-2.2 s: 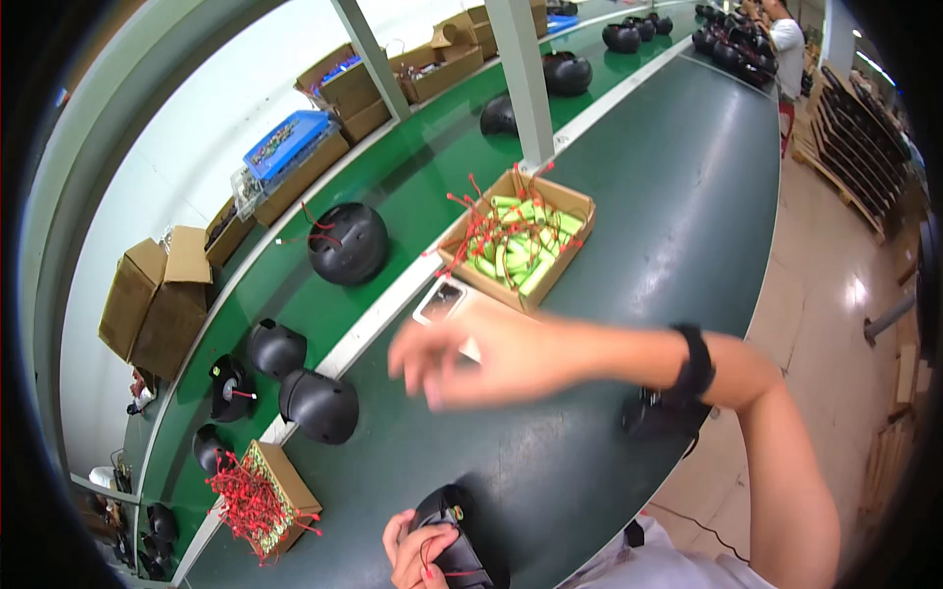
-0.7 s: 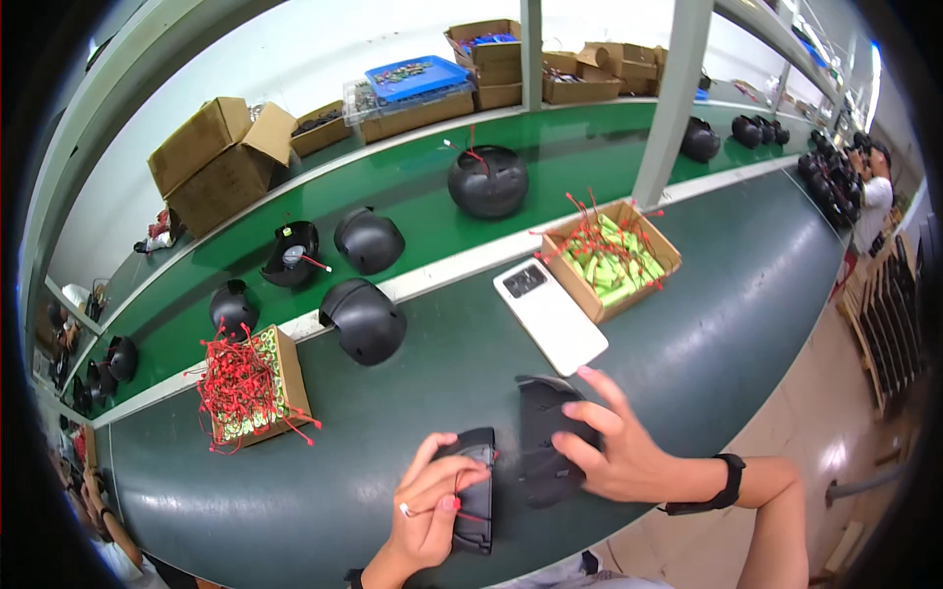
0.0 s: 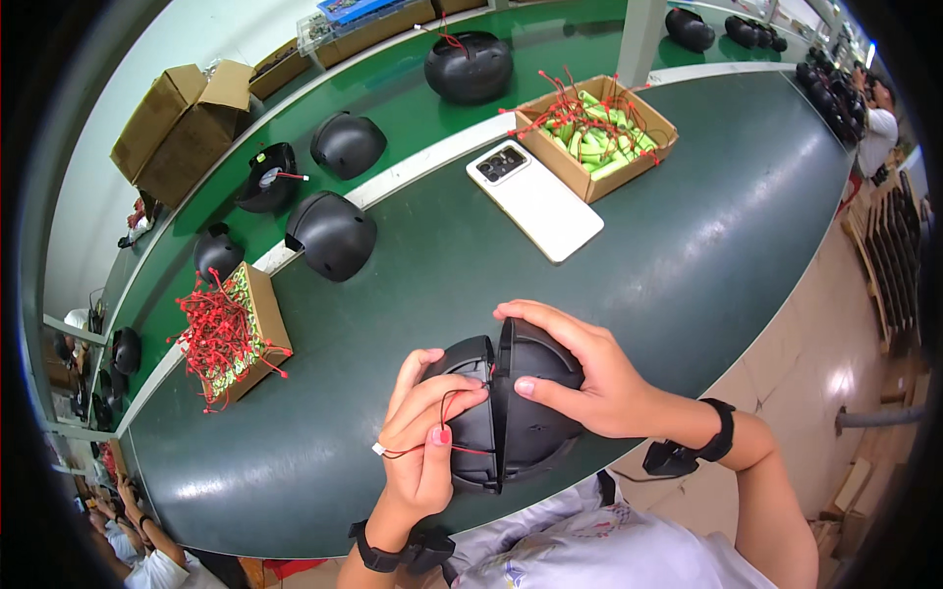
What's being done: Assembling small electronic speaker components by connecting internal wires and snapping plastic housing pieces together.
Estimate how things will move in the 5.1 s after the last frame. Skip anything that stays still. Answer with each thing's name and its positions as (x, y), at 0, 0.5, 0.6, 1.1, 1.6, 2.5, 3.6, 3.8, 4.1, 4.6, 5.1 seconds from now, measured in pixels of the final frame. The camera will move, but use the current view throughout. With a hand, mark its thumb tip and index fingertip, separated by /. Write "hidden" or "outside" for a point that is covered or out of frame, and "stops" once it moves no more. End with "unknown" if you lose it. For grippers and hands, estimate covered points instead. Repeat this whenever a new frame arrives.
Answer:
black wired housing half: (464, 412) (463, 423) (458, 424) (457, 430) (446, 436) (328, 274) (212, 222) stops
black plain housing half: (536, 401) (534, 423) (528, 425) (531, 437) (535, 426) (432, 203) (249, 195) stops
black wired housing half: (268, 178) (268, 178) (268, 178) (268, 178) (268, 178) (268, 178) (268, 178) (268, 178) (241, 153) (328, 478) (429, 431)
left hand: (449, 424)/(483, 392) (455, 439)/(484, 407) (455, 441)/(481, 408) (450, 455)/(483, 425) (467, 532)/(389, 434) (305, 512)/(322, 490) (338, 503)/(336, 494) (336, 499)/(336, 490) (335, 496)/(336, 491) (380, 517)/(366, 487) (457, 488)/(424, 467)
right hand: (524, 386)/(508, 309) (510, 421)/(495, 342) (504, 419)/(490, 342) (512, 410)/(472, 357) (553, 475)/(472, 349) (365, 309)/(314, 177) (264, 120)/(276, 80) (353, 80)/(399, 62) (350, 133)/(377, 108) (401, 434)/(378, 364) (469, 447)/(455, 413)

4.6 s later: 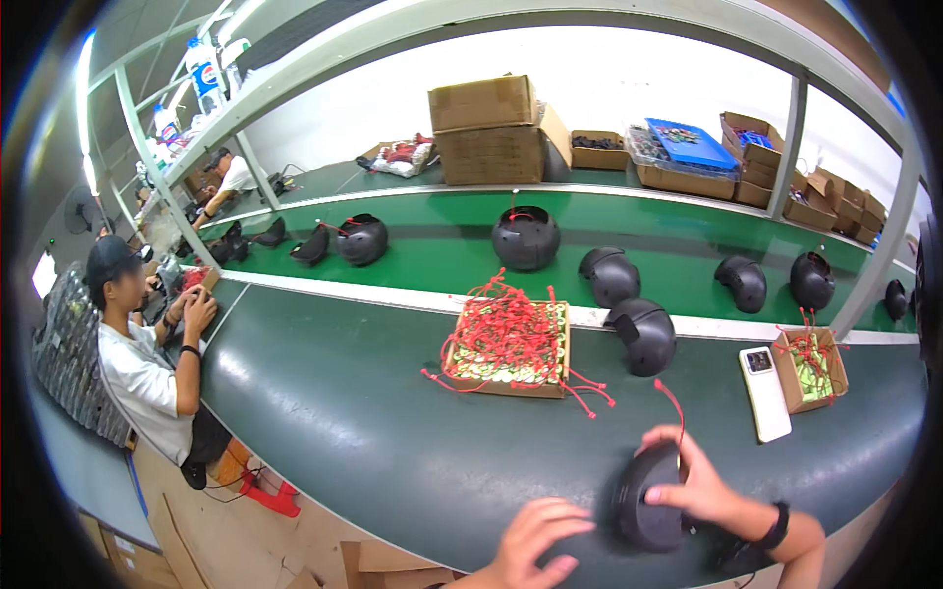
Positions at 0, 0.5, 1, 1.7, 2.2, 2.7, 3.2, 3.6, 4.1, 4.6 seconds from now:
black wired housing half: (650, 496) (651, 506) (639, 511) (648, 514) (631, 519) (633, 521) (638, 523) (635, 524) (634, 526) (643, 514)
black plain housing half: (741, 281) (741, 281) (741, 281) (741, 281) (741, 281) (741, 281) (741, 281) (741, 281) (741, 281) (798, 292)
left hand: (580, 553)/(581, 525) (630, 558)/(634, 530) (636, 563)/(654, 519) (635, 532)/(653, 518) (636, 541)/(654, 519) (627, 545)/(652, 525) (645, 531)/(656, 520) (639, 528)/(655, 505) (635, 529)/(655, 510) (656, 525)/(663, 515)
right hand: (643, 498)/(645, 442) (664, 530)/(665, 503) (674, 542)/(685, 536) (701, 489)/(711, 476) (686, 499)/(691, 485) (663, 539)/(665, 532) (675, 504)/(667, 478) (672, 510)/(664, 479) (679, 507)/(667, 478) (781, 275)/(803, 254)

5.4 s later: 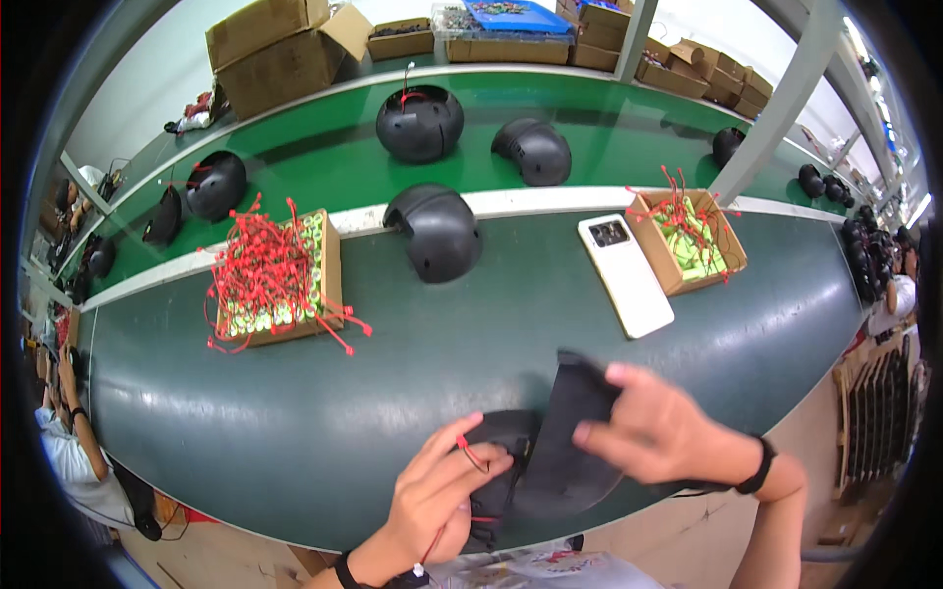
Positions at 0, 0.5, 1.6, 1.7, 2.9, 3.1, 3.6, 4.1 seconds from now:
black wired housing half: (494, 474) (495, 484) (485, 506) (482, 504) (661, 71) (651, 116) (662, 121) (662, 121)
black plain housing half: (572, 439) (557, 486) (546, 499) (545, 497) (687, 90) (674, 129) (692, 125) (692, 125)
black plain housing half: (532, 150) (532, 150) (532, 150) (532, 150) (532, 150) (532, 150) (585, 120) (503, 152)
left hand: (462, 495)/(502, 459) (474, 494)/(499, 458) (491, 552)/(496, 499) (490, 559)/(484, 499) (412, 515)/(400, 464) (404, 497)/(400, 475) (428, 480)/(422, 471) (457, 486)/(450, 474)
right hand: (604, 442)/(572, 434) (546, 557)/(549, 488) (560, 566)/(521, 444) (563, 562)/(517, 448) (634, 116)/(655, 63) (639, 152)/(662, 109) (587, 168)/(609, 132) (549, 178)/(560, 140)

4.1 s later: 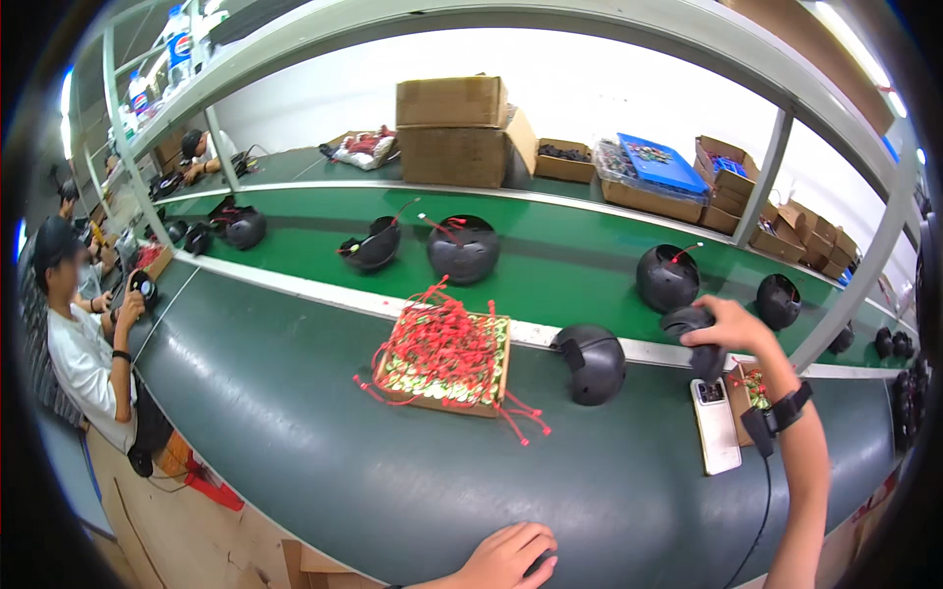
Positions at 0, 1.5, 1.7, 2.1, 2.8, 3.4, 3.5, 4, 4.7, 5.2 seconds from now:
black plain housing half: (695, 339) hidden (651, 367) stops
black wired housing half: (371, 244) (390, 229) (367, 222) (474, 535) (486, 547) (467, 538) (470, 528) (485, 508) (486, 550) (470, 518)
left hand: (552, 560)/(552, 549) (248, 532)/(287, 522) (295, 522)/(313, 504) outside/(458, 564) outside/(481, 564) (477, 585)/(481, 549) (483, 582)/(490, 544) (510, 574)/(518, 539) (477, 577)/(498, 555) (473, 572)/(488, 544)
right hand: (687, 342)/(697, 308) (393, 232)/(398, 225) (372, 223)/(388, 220) (486, 523)/(498, 521) outside/(503, 564) (507, 573)/(527, 568) (490, 574)/(511, 566) outside/(459, 582) (524, 540)/(531, 517) (512, 533)/(527, 532)

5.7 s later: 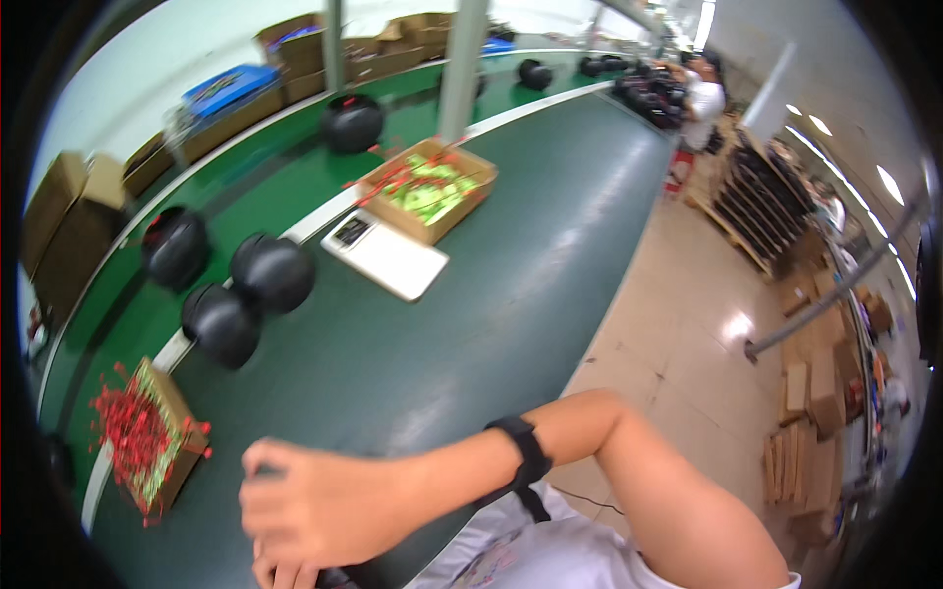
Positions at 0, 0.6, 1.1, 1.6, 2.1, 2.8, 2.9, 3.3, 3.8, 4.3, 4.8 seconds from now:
black plain housing half: (273, 272) (273, 272) (273, 272) (315, 286) (398, 447) (391, 515) (395, 515) (389, 509) (385, 504) (309, 406) (153, 203)
black wired housing half: (302, 552) (328, 555) (328, 552) (333, 550) (329, 544) (344, 541) (347, 540) (347, 538) (361, 538) (286, 442) (139, 232)
left hand: (319, 587)/(315, 548) outside/(329, 545) (321, 585)/(319, 538) (322, 579)/(321, 531) (318, 569)/(319, 523) (327, 565)/(333, 520) (325, 568)/(336, 521) (337, 561)/(337, 518) outside/(286, 534) outside/(297, 584) outside/(314, 588)
right hand: (310, 561)/(284, 544) (318, 526)/(283, 510) (258, 424)/(234, 368) (314, 305)/(313, 242) (439, 506)/(414, 473) (445, 563)/(322, 469) (447, 566)/(321, 469) (453, 557)/(307, 472) (403, 512)/(354, 586) (309, 462)/(214, 398) (117, 251)/(119, 191)

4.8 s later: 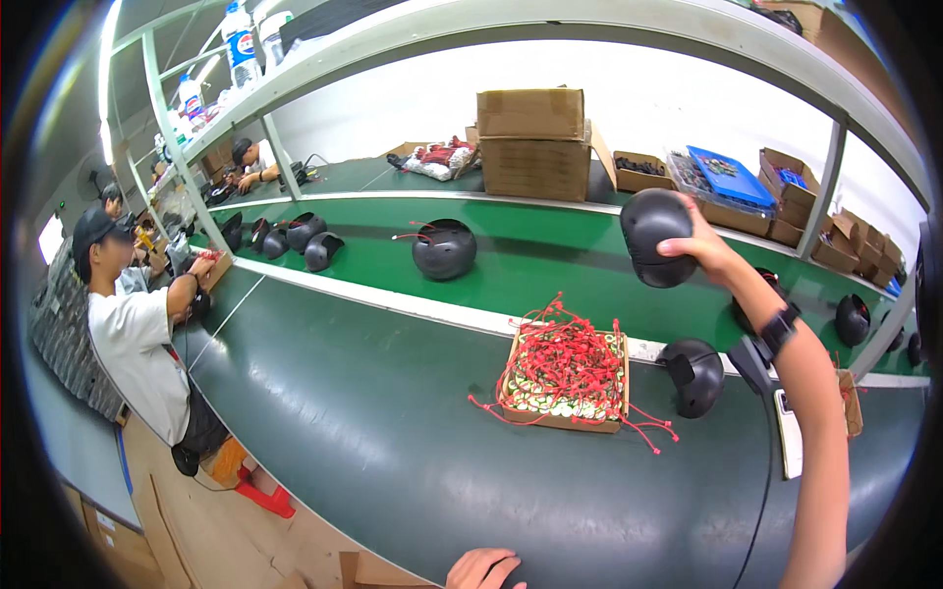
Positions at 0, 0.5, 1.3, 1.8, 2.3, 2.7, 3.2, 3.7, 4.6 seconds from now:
black plain housing half: (676, 237) (657, 263) (677, 247) (677, 247) (677, 247) (677, 247) (677, 247) (677, 247) hidden
black wired housing half: (642, 239) (630, 259) (649, 238) (649, 238) (649, 238) (649, 238) (649, 238) (649, 238) hidden
black plain housing half: (691, 375) (691, 375) (645, 416) (653, 432) (653, 432) (653, 432) (653, 432) (653, 432) hidden
left hand: (523, 581)/(514, 562) (515, 585)/(506, 564) (519, 573)/(518, 551) outside/(522, 561) unknown
right hand: (661, 251)/(662, 201) (636, 286)/(641, 222) (663, 384)/(667, 357) (780, 559)/(793, 538) (783, 562)/(794, 540) (796, 561)/(807, 544) outside outside (715, 583)/(720, 582)

